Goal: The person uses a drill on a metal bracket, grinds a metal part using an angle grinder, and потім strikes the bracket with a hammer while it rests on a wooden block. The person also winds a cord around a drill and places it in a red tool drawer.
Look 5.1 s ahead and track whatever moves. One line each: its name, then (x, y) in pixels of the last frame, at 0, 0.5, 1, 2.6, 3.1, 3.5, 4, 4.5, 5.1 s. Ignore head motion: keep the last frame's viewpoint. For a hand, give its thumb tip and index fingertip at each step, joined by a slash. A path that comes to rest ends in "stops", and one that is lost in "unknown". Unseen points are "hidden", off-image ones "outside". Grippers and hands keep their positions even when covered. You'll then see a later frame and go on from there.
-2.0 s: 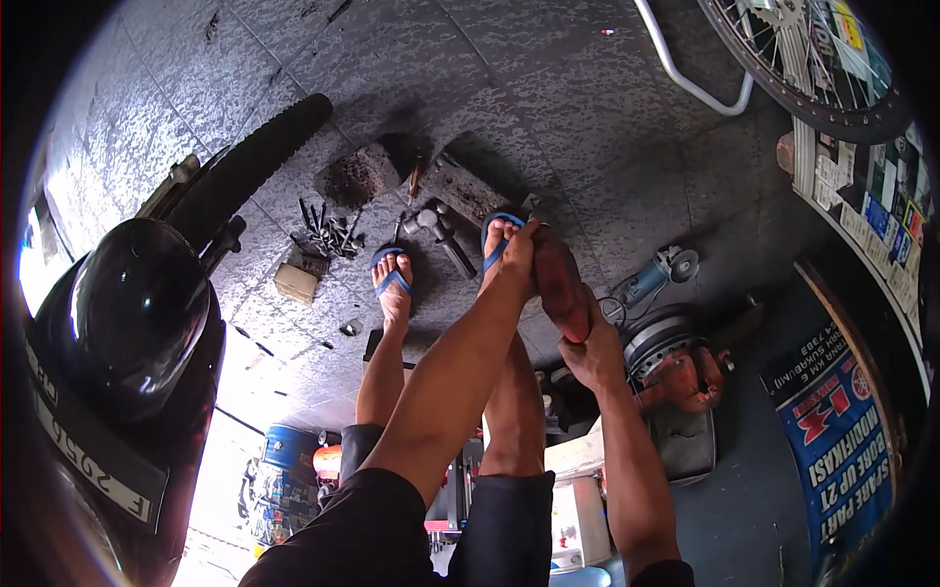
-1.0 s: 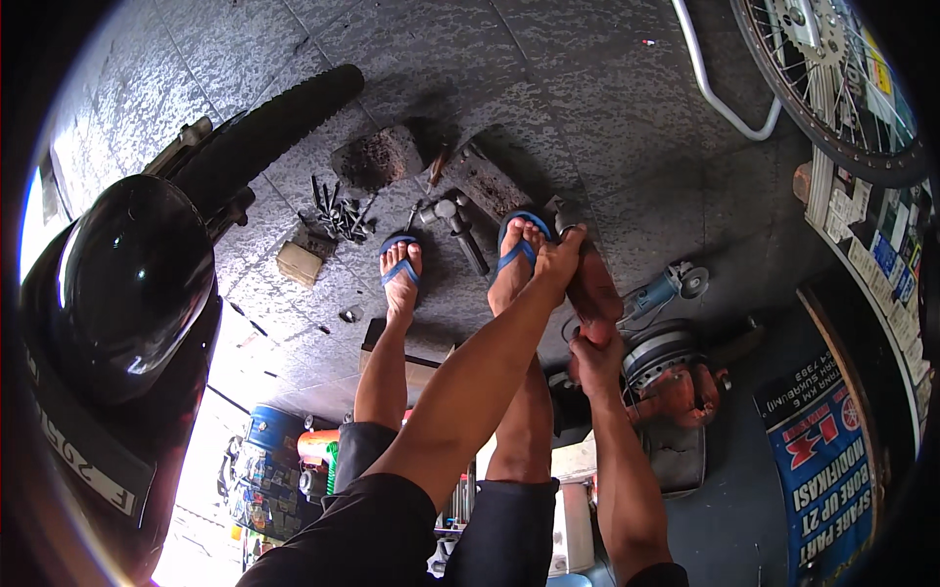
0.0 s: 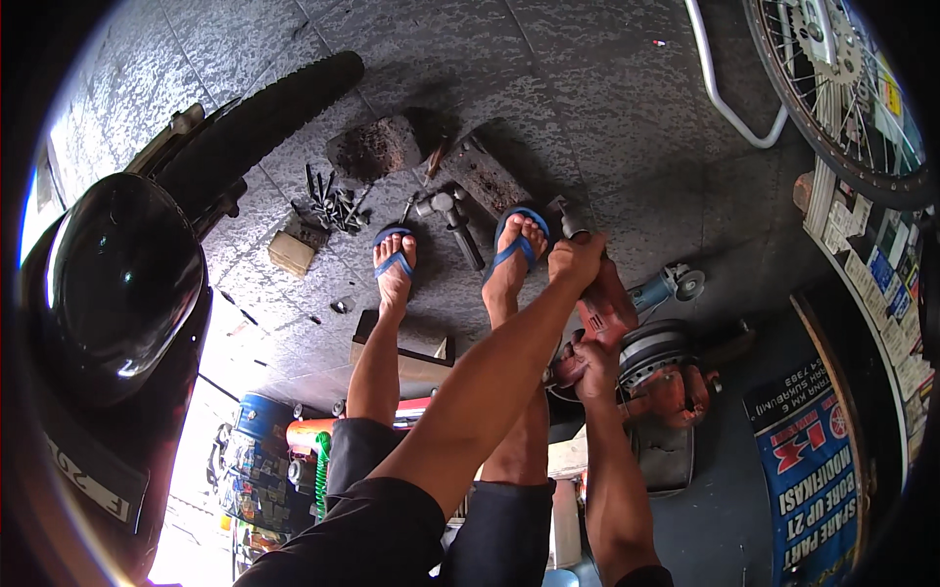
red corded drill: (605, 301) (558, 272) (585, 283) (564, 309) (542, 323) (542, 323) (542, 323) (542, 323) (561, 301)
rusty metal bracket: (555, 205) (555, 205) (555, 205) (555, 205) (522, 251) hidden hidden hidden hidden
left hand: (608, 232)/(572, 245) (547, 232)/(528, 208) (582, 214)/(548, 232) (368, 253)/(349, 254) (384, 244)/(376, 233) (319, 354)/(318, 354) (369, 241)/(354, 231) (334, 249)/(333, 256) (440, 184)/(451, 162)
right hand: (580, 340)/(589, 318) (577, 326)/(594, 264) (574, 328)/(580, 307) (552, 286)/(575, 292) (511, 205)/(529, 210) (375, 267)/(387, 261) (452, 298)/(464, 286) (595, 237)/(610, 233) (542, 282)/(585, 295)

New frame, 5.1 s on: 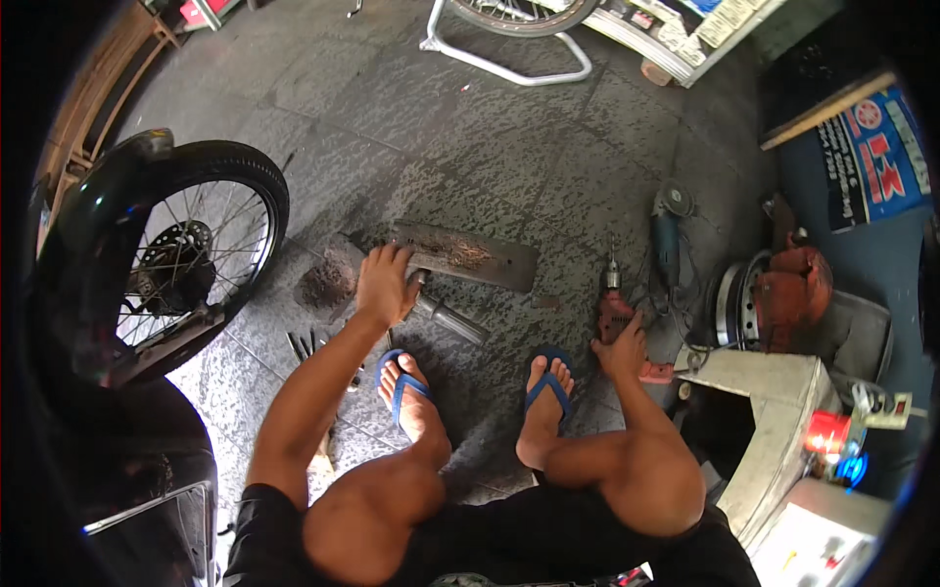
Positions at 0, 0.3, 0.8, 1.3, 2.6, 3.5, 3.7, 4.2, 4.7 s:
red corded drill: (614, 314) (609, 313) (582, 313) (558, 313) (550, 304) stops
ball-peen hammer with black handle: (442, 313) (442, 313) (442, 313) (443, 352) (666, 363) (663, 307) (661, 299) (643, 262) (579, 266)
flat wooden block: (464, 255) (463, 256) (493, 246) (486, 250) stops
short wooden-handled punch: (379, 258) (379, 258) (379, 258) (379, 258) (375, 252) (467, 253) (528, 232) (541, 225) (550, 267)
steel drill bit: (611, 247) (603, 251) (574, 242) (535, 233) stops
left hand: (413, 273)/(408, 246) (430, 280)/(436, 223) (473, 271)/(456, 222) (454, 311)/(434, 283) (408, 262)/(397, 243) (487, 254)/(472, 240) (542, 238)/(524, 220) (548, 237)/(541, 228) (558, 270)/(552, 250)
right hand: (590, 329)/(639, 304) (592, 332)/(633, 309) (566, 331)/(608, 303) (544, 333)/(583, 298) (652, 394)/(664, 378) (643, 332)/(646, 322) (639, 327)/(644, 316) (628, 281)/(631, 284) (579, 283)/(595, 288)

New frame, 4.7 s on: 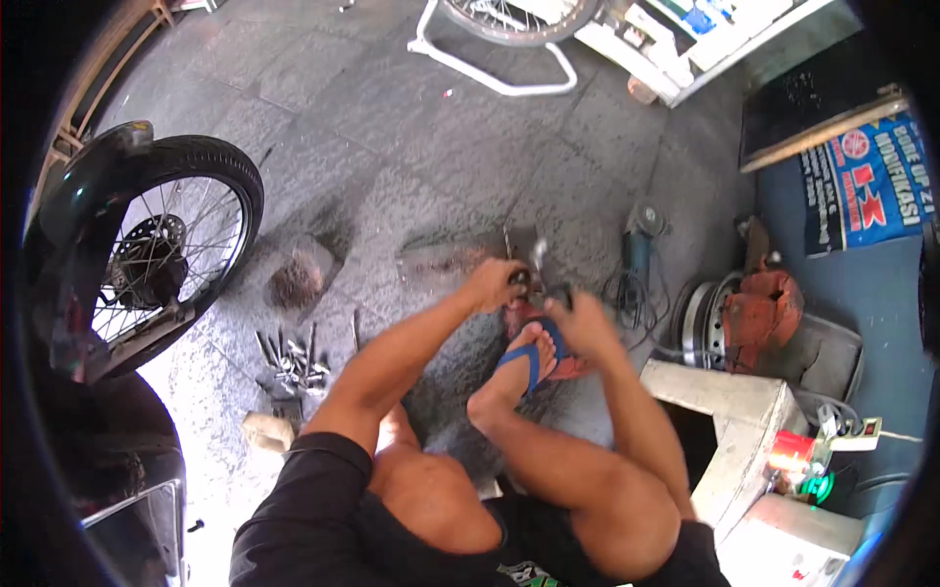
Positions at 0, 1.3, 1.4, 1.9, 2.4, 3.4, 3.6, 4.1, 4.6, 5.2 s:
ball-peen hammer with black handle: (549, 279) (536, 273) (554, 280) (594, 259) (542, 264) (435, 356) stops
short wooden-handled punch: (520, 279) (502, 263) (519, 269) (508, 244) (514, 259) (369, 292) (363, 304) (357, 309) (362, 323) (362, 323)
steel drill bit: (507, 241) (507, 241) (507, 241) (507, 241) (507, 241) (506, 237) (507, 238) (478, 195) stops
left hand: (528, 280)/(523, 261) (535, 265)/(530, 245) (537, 268)/(532, 248) (521, 253)/(515, 240) (526, 269)/(524, 254) (383, 289)/(370, 287) (378, 303)/(366, 301) (370, 304)/(363, 306) (347, 312)/(343, 321) (440, 325)/(432, 314)
right hand: (549, 296)/(564, 301) (560, 290)/(574, 292) (560, 296)/(572, 297) (591, 270)/(591, 280) (549, 281)/(562, 287) (500, 252)/(520, 254) (504, 246)/(523, 245) (516, 285)/(550, 271) (560, 324)/(565, 323) (620, 380)/(612, 381)

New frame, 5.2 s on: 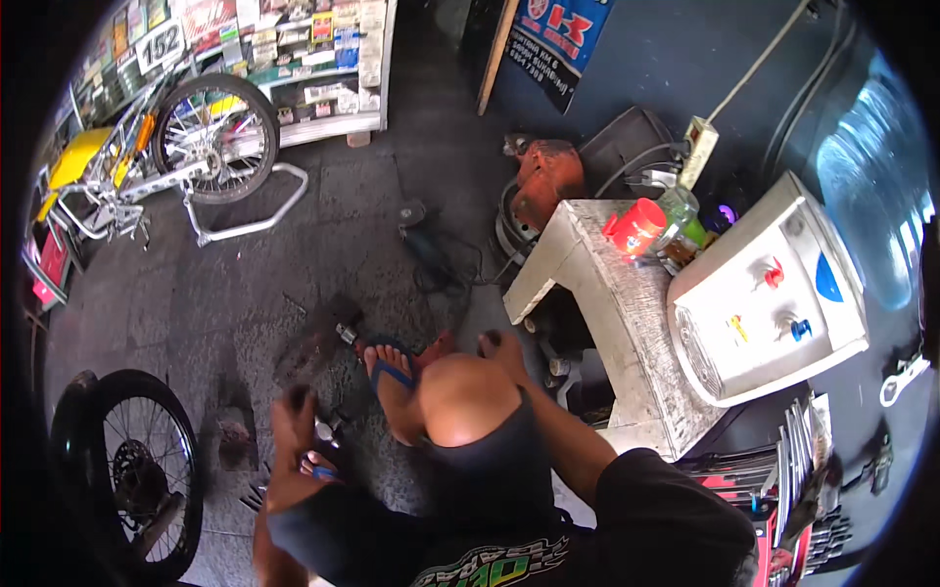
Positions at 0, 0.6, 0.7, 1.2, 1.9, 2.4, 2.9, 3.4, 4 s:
red corded drill: (376, 349) (376, 349) (376, 349) (376, 349) (376, 349) (376, 349) (376, 349) (376, 349) (410, 366)
black angle grinder plug: hidden (695, 161) (688, 143) (692, 159) (495, 214) (382, 256) stops
left hand: (325, 385)/(321, 384) (672, 148)/(666, 134) (691, 152)/(682, 133) (698, 167)/(687, 144) (584, 150)/(551, 133) (695, 182)/(684, 170) (682, 161)/(663, 146) (531, 133)/(508, 137) (348, 342)/(342, 352)
right hand: (491, 329)/(492, 336) (664, 339)/(667, 334) (673, 359)/(675, 357) (661, 375)/(669, 368) (653, 379)/(663, 368) (652, 379)/(661, 370) (654, 377)/(663, 368) (650, 384)/(658, 375) (452, 329)/(460, 318)

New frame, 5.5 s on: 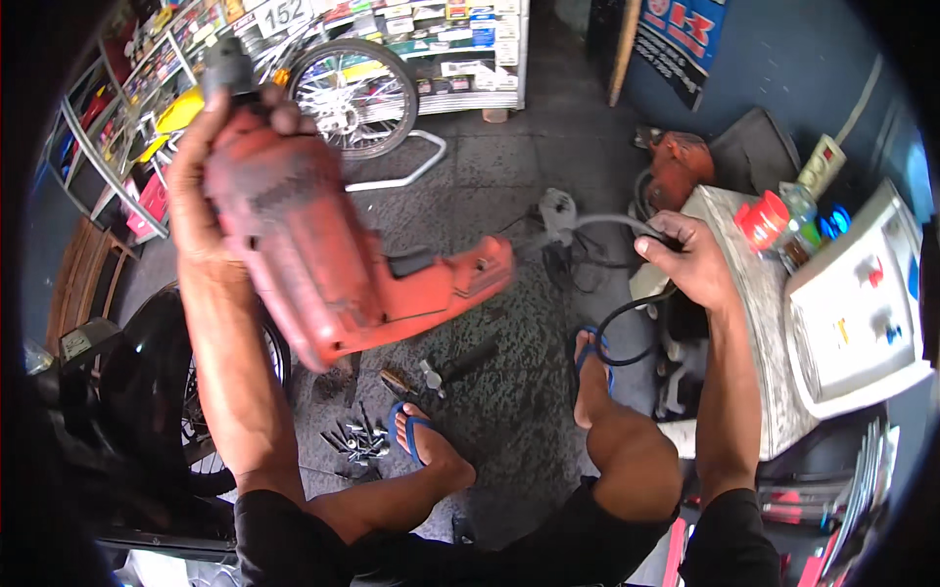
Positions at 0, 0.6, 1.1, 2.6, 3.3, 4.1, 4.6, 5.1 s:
red corded drill: (301, 235) (262, 431) (225, 76) (196, 397) (488, 438) (403, 346) (296, 524) (117, 414)
left hand: (217, 91)/(269, 94) (187, 443)/(174, 395) unknown
right hand: (624, 245)/(637, 250) (451, 337)/(436, 250) (494, 515)/(504, 475) (767, 267)/(758, 241) (543, 337)/(535, 307) (511, 323)/(510, 311) (577, 206)/(574, 181) (274, 546)/(287, 515)

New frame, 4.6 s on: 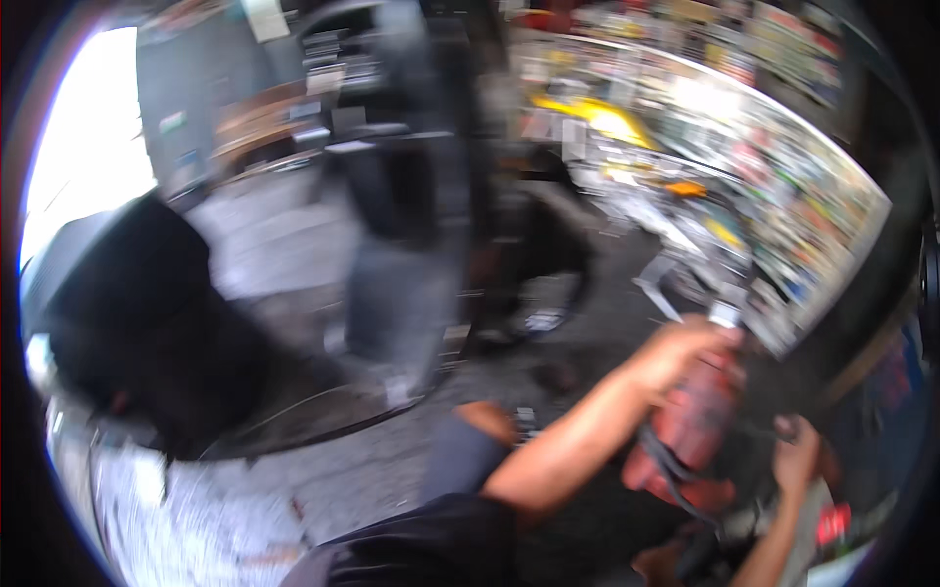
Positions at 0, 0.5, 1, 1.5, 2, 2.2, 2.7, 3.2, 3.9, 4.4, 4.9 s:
red corded drill: (693, 414) (624, 259) (633, 416) (670, 383) (719, 439) (738, 480) outside outside outside outside outside
left hand: (726, 335)/(729, 350) (646, 254)/(605, 213) (627, 297)/(644, 321) (643, 299)/(659, 314) (681, 370)/(711, 373) (730, 398)/(754, 407) unknown
right hand: (784, 426)/(791, 414) (687, 410)/(678, 408) (628, 368)/(627, 362) (706, 458)/(720, 443) (724, 521)/(736, 516) (718, 566)/(740, 572) outside outside outside unknown

